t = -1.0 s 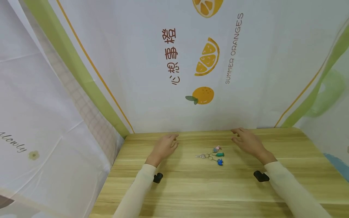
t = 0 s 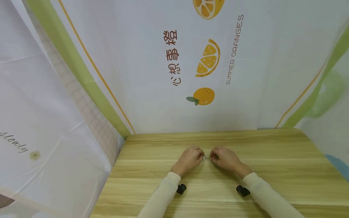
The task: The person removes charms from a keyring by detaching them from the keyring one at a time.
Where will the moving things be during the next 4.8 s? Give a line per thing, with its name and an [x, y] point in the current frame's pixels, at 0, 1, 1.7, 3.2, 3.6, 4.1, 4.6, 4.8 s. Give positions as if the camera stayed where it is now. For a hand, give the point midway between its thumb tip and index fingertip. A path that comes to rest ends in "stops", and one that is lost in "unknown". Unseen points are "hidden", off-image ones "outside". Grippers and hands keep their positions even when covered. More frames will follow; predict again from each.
blue charm with small ring: hidden hidden [216, 162] [210, 160] [210, 160] [210, 162] [208, 159] [208, 159]
left hand: [201, 157] [205, 161] [205, 155] [206, 152] [205, 153] [205, 152] [203, 150] [204, 149]
right hand: [209, 159] [210, 159] [209, 155] [209, 152] [208, 153] [208, 154] [207, 150] [206, 153]

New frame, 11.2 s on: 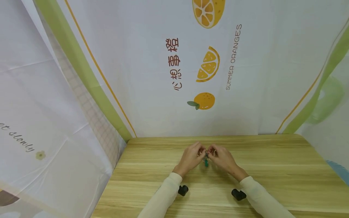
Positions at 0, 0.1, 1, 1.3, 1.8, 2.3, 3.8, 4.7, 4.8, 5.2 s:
blue charm with small ring: [207, 156] [207, 156] [208, 154] [210, 153] [214, 155] [219, 149] [237, 144] [245, 146] [246, 146] [249, 147]
right hand: [206, 154] [206, 154] [207, 153] [210, 152] [214, 149] [220, 145] [237, 138] [245, 140] [246, 140] [251, 141]

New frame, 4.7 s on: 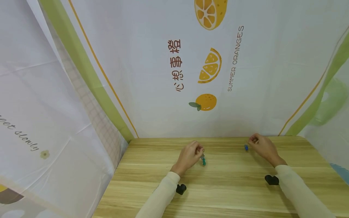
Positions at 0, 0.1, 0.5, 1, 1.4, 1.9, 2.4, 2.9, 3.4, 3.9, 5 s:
blue charm with small ring: [246, 147] [247, 148] [251, 149] [252, 149] [252, 148] [256, 147] stops
right hand: [247, 141] [248, 142] [252, 142] [258, 144] [260, 146] [263, 146] [267, 150] [268, 153] [268, 153] [248, 147] [202, 152]

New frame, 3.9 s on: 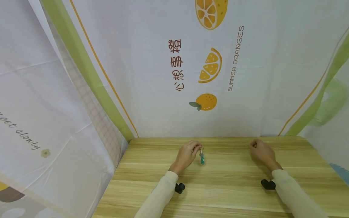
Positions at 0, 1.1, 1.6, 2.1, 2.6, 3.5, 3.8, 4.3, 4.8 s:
right hand: [248, 147] [202, 152] [203, 153] [207, 152] stops

